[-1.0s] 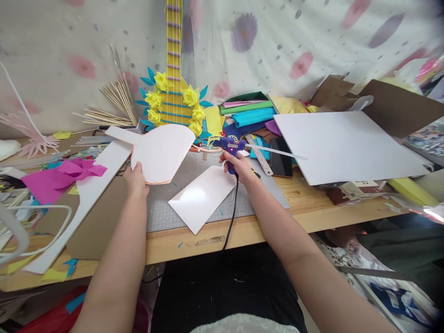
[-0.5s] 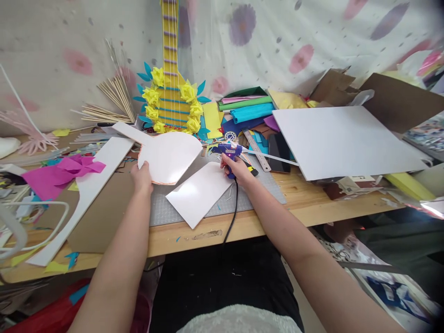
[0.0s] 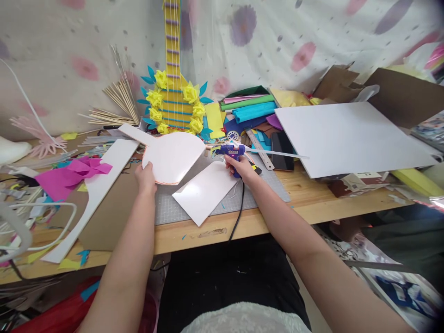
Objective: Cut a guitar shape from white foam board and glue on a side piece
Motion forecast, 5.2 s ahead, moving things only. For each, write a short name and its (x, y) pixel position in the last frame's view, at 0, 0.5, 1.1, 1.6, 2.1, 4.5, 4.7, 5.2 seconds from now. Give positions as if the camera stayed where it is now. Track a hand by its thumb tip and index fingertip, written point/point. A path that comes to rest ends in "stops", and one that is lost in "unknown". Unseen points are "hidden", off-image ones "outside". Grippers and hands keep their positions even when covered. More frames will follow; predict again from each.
blue hot glue gun: (232, 152) (233, 151) (232, 152) (230, 153) (228, 155) hidden hidden (215, 167)

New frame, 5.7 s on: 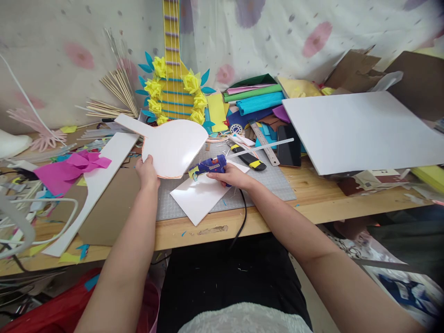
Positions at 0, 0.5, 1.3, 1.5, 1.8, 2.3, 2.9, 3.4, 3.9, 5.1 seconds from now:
guitar-shaped white foam board: (171, 146) (170, 145) (155, 138) (152, 138) (152, 138) (152, 140) (148, 140) (145, 139) hidden (153, 137)
blue hot glue gun: (214, 166) (213, 166) (254, 137) (270, 138) (245, 136) (267, 143) stops
small white foam board side piece: (202, 191) (202, 191) (202, 191) (202, 191) (201, 193) (197, 195) (197, 195) (194, 196) (204, 160) (213, 149)
black and yellow utility knife: (249, 158) (249, 158) (249, 158) (249, 158) (229, 157) (225, 160) (225, 160) (225, 160) hidden hidden
left hand: (151, 156)/(151, 154) (151, 156)/(150, 152) (140, 155)/(138, 150) (138, 155)/(135, 149) (139, 156)/(135, 150) (139, 157)/(134, 151) (136, 157)/(131, 154) (132, 156)/(127, 154) unknown
right hand: (206, 175)/(208, 176) (206, 176)/(207, 175) (242, 142)/(246, 146) (257, 141)/(259, 145) (237, 140)/(239, 142) (259, 147)/(265, 149) (257, 157)/(267, 160) (215, 203)/(205, 173) (229, 168)/(223, 165) (221, 153)/(227, 151)

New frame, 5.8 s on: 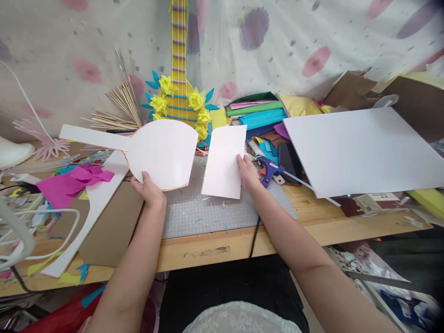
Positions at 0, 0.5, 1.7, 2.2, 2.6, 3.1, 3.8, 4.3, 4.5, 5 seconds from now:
guitar-shaped white foam board: (157, 154) (166, 155) (168, 157) (168, 157) (169, 157) (169, 157) (161, 174) (155, 187) (156, 187) (156, 192)
small white foam board side piece: (224, 162) (222, 164) (221, 166) (221, 165) (222, 164) (222, 165) (213, 177) (207, 186) (207, 186) (211, 186)
black and yellow utility knife: hidden hidden hidden hidden hidden hidden hidden hidden (229, 175) (234, 164)
left hand: (144, 174)/(138, 172) (152, 172)/(146, 172) stops

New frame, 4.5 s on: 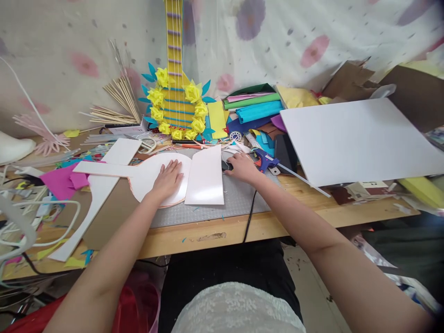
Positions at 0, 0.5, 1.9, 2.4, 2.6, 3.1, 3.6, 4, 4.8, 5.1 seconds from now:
black and yellow utility knife: (226, 166) (231, 156) (235, 156) stops
left hand: (181, 174)/(180, 164) (181, 175)/(180, 167) (183, 175)/(184, 165) (190, 176)/(186, 164) (191, 176)/(187, 164) (191, 176)/(190, 164) (191, 176)/(189, 164) (191, 176)/(189, 165) (190, 175)/(186, 164) (189, 175)/(186, 163)
right hand: (226, 171)/(229, 162) (232, 162)/(237, 156) unknown

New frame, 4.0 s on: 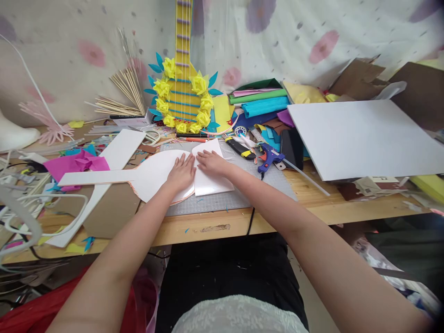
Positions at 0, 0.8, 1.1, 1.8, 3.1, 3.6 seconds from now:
left hand: (195, 168)/(193, 157) (193, 167)/(190, 156) (193, 167)/(190, 155) (188, 162)/(185, 148) (173, 150)/(173, 149) (179, 150)/(178, 151)
right hand: (199, 166)/(196, 157) (198, 170)/(194, 162) (196, 172)/(193, 162) (203, 165)/(198, 154) (226, 162)/(225, 159) (222, 161)/(225, 157)

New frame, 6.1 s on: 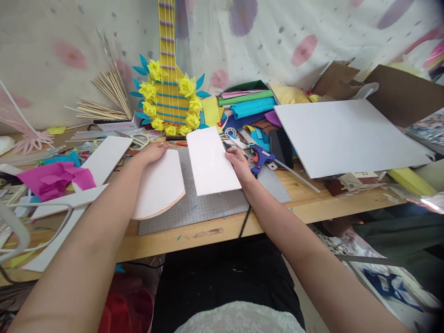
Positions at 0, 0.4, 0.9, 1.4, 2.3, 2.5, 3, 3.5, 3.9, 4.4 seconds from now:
guitar-shaped white foam board: (147, 185) (150, 179) (157, 181) (160, 179) (160, 181) (159, 181) (159, 184) (163, 184) stops
blue hot glue gun: (263, 157) (263, 157) (263, 157) (263, 157) (263, 157) (263, 157) (263, 157) (263, 157) (262, 155) (266, 144)
small white foam board side piece: hidden (216, 159) (215, 162) (217, 164) (216, 164) stops
left hand: (167, 145)/(166, 148) (169, 133)/(167, 141) (172, 134)/(171, 142) (177, 134)/(174, 141) (178, 135)/(176, 143) (177, 137)/(175, 144) (177, 141)/(175, 147) (173, 142)/(173, 147) (173, 140)/(172, 145) (180, 143)/(176, 150)

